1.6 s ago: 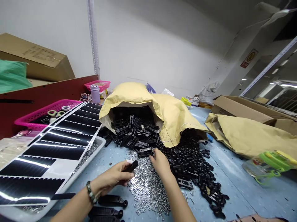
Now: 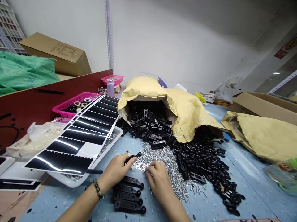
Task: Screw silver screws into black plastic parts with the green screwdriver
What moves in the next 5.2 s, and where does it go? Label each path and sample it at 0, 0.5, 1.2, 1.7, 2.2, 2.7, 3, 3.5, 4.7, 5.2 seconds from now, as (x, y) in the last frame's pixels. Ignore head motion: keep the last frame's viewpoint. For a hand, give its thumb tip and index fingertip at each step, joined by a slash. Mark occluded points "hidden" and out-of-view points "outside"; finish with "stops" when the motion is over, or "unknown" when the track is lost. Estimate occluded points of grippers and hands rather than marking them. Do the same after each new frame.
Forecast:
black plastic ball-end arm: (132, 158) (135, 174) (136, 178) (131, 177) stops
left hand: (137, 158)/(132, 166) (138, 173)/(139, 176) (136, 171)/(140, 171) (173, 168)/(171, 166) (158, 161)/(161, 162) (135, 181)/(137, 188) (156, 176)/(161, 171) (169, 155)/(167, 157) (135, 185)/(131, 194) (129, 184)/(133, 182)
right hand: (150, 171)/(146, 170) (148, 176)/(143, 172) (173, 179)/(171, 173) (176, 172)/(173, 175) (172, 173)/(170, 175) (159, 173)/(157, 171) (179, 168)/(178, 166) (176, 174)/(175, 173) (168, 167)/(166, 171) (160, 179)/(157, 177)

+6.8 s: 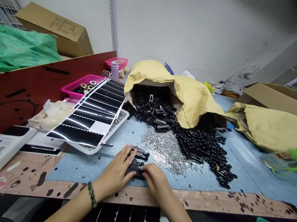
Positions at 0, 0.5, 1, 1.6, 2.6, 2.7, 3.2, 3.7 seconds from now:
green electric screwdriver: (259, 206) (259, 206) (212, 170) (178, 143) (174, 147) (173, 147) (183, 157) (179, 158)
left hand: (134, 169)/(137, 151) (135, 176)/(136, 150) stops
right hand: (146, 172)/(140, 172) (155, 182)/(155, 171) unknown

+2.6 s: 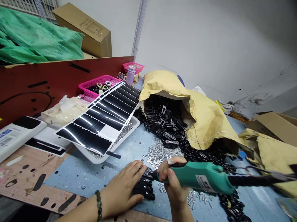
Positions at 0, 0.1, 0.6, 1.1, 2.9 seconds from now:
green electric screwdriver: (195, 177) (193, 176) (209, 199) (204, 200) outside
right hand: (170, 167)/(172, 165) (167, 166)/(169, 165) (176, 181)/(177, 178) (166, 181)/(167, 177) (194, 211)/(198, 200)

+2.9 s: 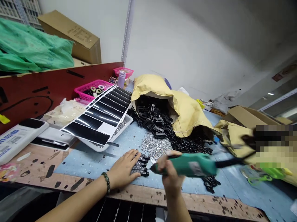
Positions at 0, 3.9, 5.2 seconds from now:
green electric screwdriver: (187, 165) (249, 208) (249, 208)
left hand: (139, 173)/(142, 153) (103, 221)/outside (116, 187)/(134, 178)
right hand: (169, 160)/(172, 155) outside (142, 169)/(144, 177)

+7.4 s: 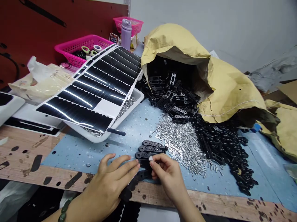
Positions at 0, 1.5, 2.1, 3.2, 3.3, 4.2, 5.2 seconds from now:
black plastic ball-end arm: (145, 155) (146, 158) (148, 158) (148, 161) stops
black plastic ball-end arm: (145, 163) (149, 169) stops
bunch of black sticker strips: (129, 190) (129, 181) hidden (132, 173) (132, 173) (137, 161) (136, 170)
left hand: (121, 179)/(141, 167) (121, 173)/(142, 157) (129, 170)/(146, 156) (124, 167)/(146, 153) (124, 167)/(146, 153) (137, 157)/(154, 138) (138, 160)/(150, 151)
right hand: (150, 161)/(149, 162) (155, 155)/(153, 155) (155, 156)/(160, 151) (154, 143)/(155, 145) (154, 143)/(155, 146) (153, 157)/(148, 146) (157, 142)/(156, 143)

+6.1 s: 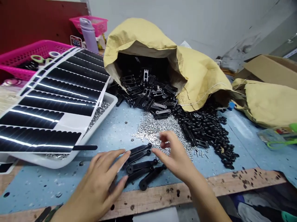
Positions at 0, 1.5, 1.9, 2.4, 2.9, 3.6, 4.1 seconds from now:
black plastic ball-end arm: (138, 149) (138, 149) (138, 149) (136, 149) (146, 148) (145, 158) (145, 159)
black plastic ball-end arm: (138, 156) (138, 156) (138, 156) (133, 157) (143, 153) (145, 163) (145, 164)
black plastic ball-end arm: (141, 166) (149, 178) (146, 170) (140, 172) (140, 172) (145, 170) (145, 171)
black plastic ball-end arm: (151, 177) (151, 177) (151, 177) (151, 177) (151, 177) (148, 183) (146, 184)
left hand: (123, 173)/(132, 153) (135, 196)/(148, 184) (134, 190)/(129, 155) (119, 165)/(125, 152) (130, 167)/(127, 142) (132, 184)/(142, 155) (137, 185)/(144, 155)
right hand: (155, 150)/(157, 140) (149, 186)/(148, 186) (159, 175)/(152, 172) (142, 155)/(136, 145) (151, 154)/(145, 144) (142, 205)/(132, 192) (168, 192)/(164, 179)

